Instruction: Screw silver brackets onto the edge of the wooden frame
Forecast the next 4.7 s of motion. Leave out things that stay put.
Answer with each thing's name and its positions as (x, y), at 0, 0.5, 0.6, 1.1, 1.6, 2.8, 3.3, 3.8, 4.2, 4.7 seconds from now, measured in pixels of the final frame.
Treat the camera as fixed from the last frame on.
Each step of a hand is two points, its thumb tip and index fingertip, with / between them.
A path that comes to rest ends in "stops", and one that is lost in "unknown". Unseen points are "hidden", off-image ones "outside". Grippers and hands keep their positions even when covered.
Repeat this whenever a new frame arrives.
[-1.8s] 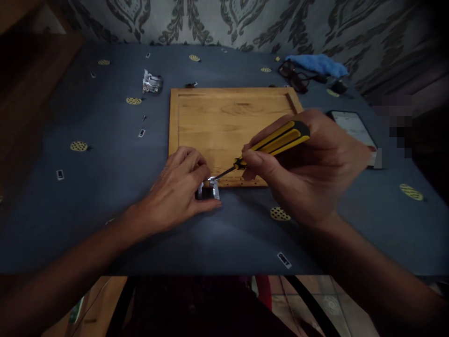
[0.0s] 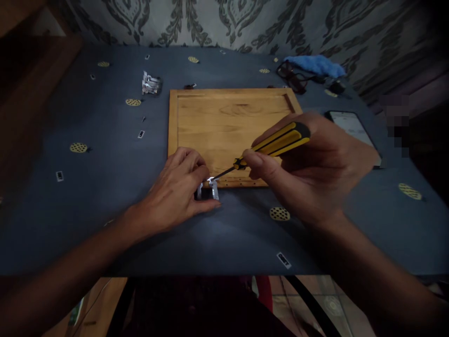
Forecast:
yellow and black screwdriver: (265, 148) (256, 153) (255, 153) (254, 153) (253, 153) (299, 123) (261, 146) (257, 145) (261, 152) (258, 147)
right hand: (229, 159)/(259, 162) (225, 171)/(242, 144) (228, 176)/(231, 150) (223, 169)/(234, 161) (223, 166)/(230, 158) (272, 129)/(269, 115) (239, 154)/(236, 133) (241, 155)/(236, 122) (238, 163)/(242, 151) (238, 160)/(233, 149)

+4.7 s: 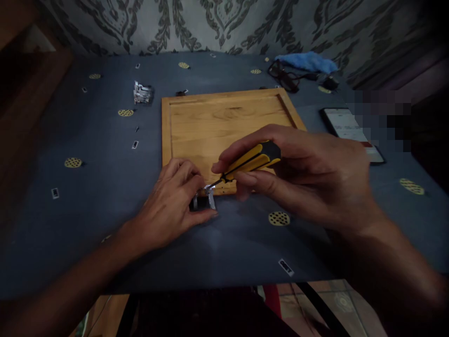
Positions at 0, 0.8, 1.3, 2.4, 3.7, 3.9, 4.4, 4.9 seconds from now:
yellow and black screwdriver: (244, 164) (277, 150) (264, 155) (301, 118) hidden hidden (224, 149) (224, 149)
left hand: (214, 208)/(209, 193) (217, 207)/(208, 190) (218, 209)/(208, 190) (214, 208)/(205, 192) (220, 215)/(205, 192) stops
right hand: (226, 177)/(220, 165) (259, 147)/(265, 138) (242, 163)/(247, 149) (294, 104)/(269, 108) (188, 132)/(183, 134) (150, 127)/(148, 129) (137, 135)/(134, 125) (136, 137)/(132, 127)

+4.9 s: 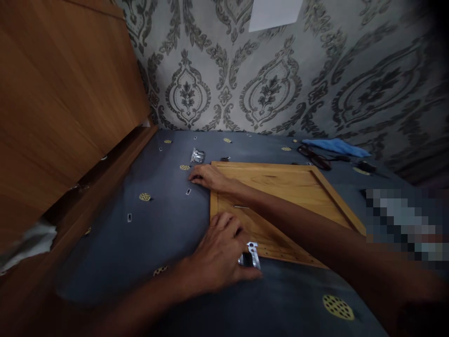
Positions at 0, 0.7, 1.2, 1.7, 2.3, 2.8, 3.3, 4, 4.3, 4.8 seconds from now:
small dark screw: (190, 181) (238, 209) (253, 247) (254, 250) hidden hidden (268, 246) (268, 246) (263, 247) (255, 249)
left hand: (269, 279)/(249, 247) (260, 271)/(250, 250) (258, 269)/(248, 250) (258, 271)/(246, 249) (258, 269)/(247, 247) (259, 271)/(248, 248) (256, 265)/(248, 250) stops
right hand: (188, 184)/(187, 177) (238, 205)/(242, 208) (262, 249)/(263, 255) (255, 250)/(261, 258) (250, 247)/(260, 255) (249, 249)/(262, 257) (273, 245)/(276, 254) (272, 246)/(268, 249) (275, 248)/(269, 251) (252, 253)/(260, 249)

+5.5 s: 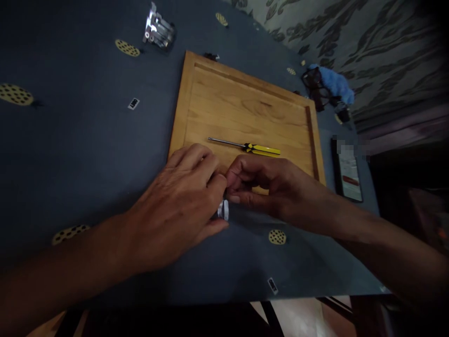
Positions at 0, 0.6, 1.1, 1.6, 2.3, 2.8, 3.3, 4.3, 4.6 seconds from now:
yellow and black screwdriver: (248, 147) (248, 147) (248, 147) (248, 147) (248, 147) (250, 147) (347, 153) (416, 202) (403, 202)
left hand: (223, 212)/(216, 197) (222, 214)/(217, 195) (223, 215)/(216, 197) (221, 213)/(217, 197) (221, 211)/(219, 197) (224, 213)/(223, 197) (228, 215)/(225, 195) (229, 217)/(231, 194) (232, 219)/(232, 194)
right hand: (217, 198)/(229, 192) (213, 200)/(232, 190) (225, 197)/(231, 196) (233, 202)/(222, 201) (227, 196)/(214, 198) (264, 156)/(257, 145) (379, 145)/(364, 145) (394, 197)/(357, 192) (392, 202)/(345, 190)

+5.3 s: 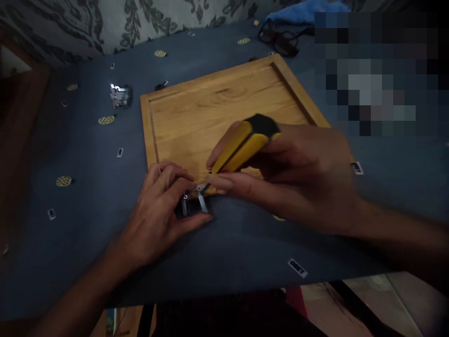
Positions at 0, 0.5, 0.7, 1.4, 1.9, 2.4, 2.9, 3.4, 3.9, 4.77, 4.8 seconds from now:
yellow and black screwdriver: (236, 152) (159, 166) (162, 164) (172, 167) (175, 170) (172, 181) (198, 135) (194, 149) (199, 142) (190, 167) (190, 167)
left hand: (210, 211)/(203, 191) (205, 207)/(194, 193) (207, 208)/(194, 193) (209, 208)/(200, 186) (208, 208)/(198, 187) (211, 210)/(197, 189) (208, 210)/(198, 191) (209, 210)/(199, 187) (209, 209)/(198, 191) (210, 209)/(193, 193) (210, 209)/(193, 193)
right hand: (203, 182)/(226, 183) (149, 194)/(198, 197) (154, 196)/(196, 202) (164, 195)/(179, 199) (163, 196)/(185, 197) (163, 203)/(199, 198) (158, 145)/(217, 155) (167, 156)/(225, 156) (167, 152)/(206, 156) (160, 185)/(226, 178) (160, 186)/(225, 181)

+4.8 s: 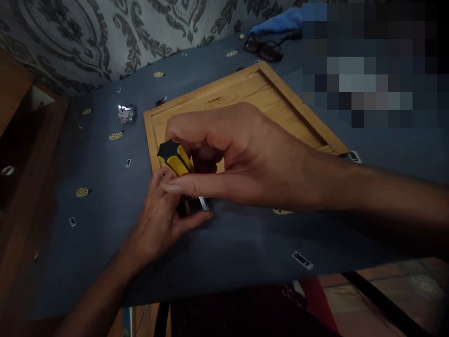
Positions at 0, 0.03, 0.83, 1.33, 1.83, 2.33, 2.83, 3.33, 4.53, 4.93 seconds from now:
yellow and black screwdriver: (180, 166) (180, 166) (160, 165) (166, 169) hidden (173, 162) (170, 175) (188, 136) (212, 156) (212, 156)
left hand: (211, 207)/(194, 194) (211, 207)/(195, 194) (208, 207)/(200, 192) (209, 208)/(199, 190) (209, 208)/(199, 189) (209, 208)/(201, 184) (212, 208)/(197, 194) (211, 210)/(198, 193) (211, 209)/(199, 193) (211, 209)/(202, 190)
right hand: (159, 182)/(207, 171) (159, 183)/(206, 174) (165, 182)/(194, 190) (168, 182)/(185, 189) (154, 164)/(212, 155) (157, 174)/(206, 161) (167, 188)/(206, 189) (171, 144)/(201, 145) (219, 184)/(209, 182) (223, 206)/(208, 203)

